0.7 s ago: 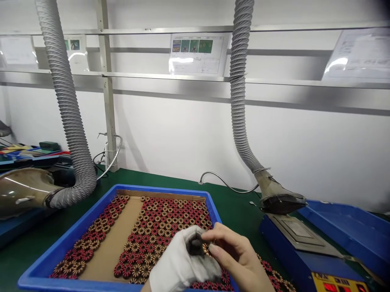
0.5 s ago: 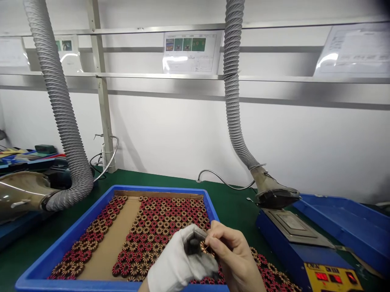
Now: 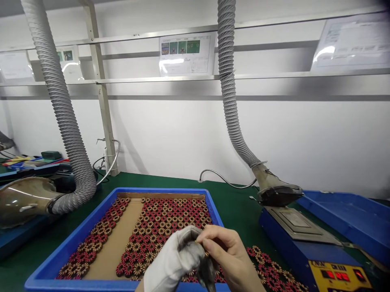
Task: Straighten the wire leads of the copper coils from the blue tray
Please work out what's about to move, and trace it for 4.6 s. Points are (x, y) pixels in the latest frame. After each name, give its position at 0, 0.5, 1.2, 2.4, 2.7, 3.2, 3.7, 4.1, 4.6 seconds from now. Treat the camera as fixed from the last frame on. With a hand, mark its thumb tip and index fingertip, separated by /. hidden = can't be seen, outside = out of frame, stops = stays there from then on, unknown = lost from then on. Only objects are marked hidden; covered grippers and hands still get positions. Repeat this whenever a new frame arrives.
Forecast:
copper wire coil: (200, 245) (199, 244) (199, 240) (199, 241) (202, 239) (205, 246) stops
left hand: (209, 244)/(205, 246) (219, 254)/(204, 245) (212, 245)/(208, 250) (212, 259)/(200, 236) (213, 241)/(206, 238) (203, 241)/(209, 242) (203, 241)/(212, 247) (204, 239)/(209, 242) (202, 240)/(208, 241)
right hand: (202, 243)/(193, 247) (203, 240)/(193, 246) (201, 234)/(199, 248) (204, 236)/(207, 257) (209, 235)/(209, 252) (209, 235)/(209, 255) (211, 234)/(213, 258) (213, 233)/(212, 254) (220, 224)/(217, 243)

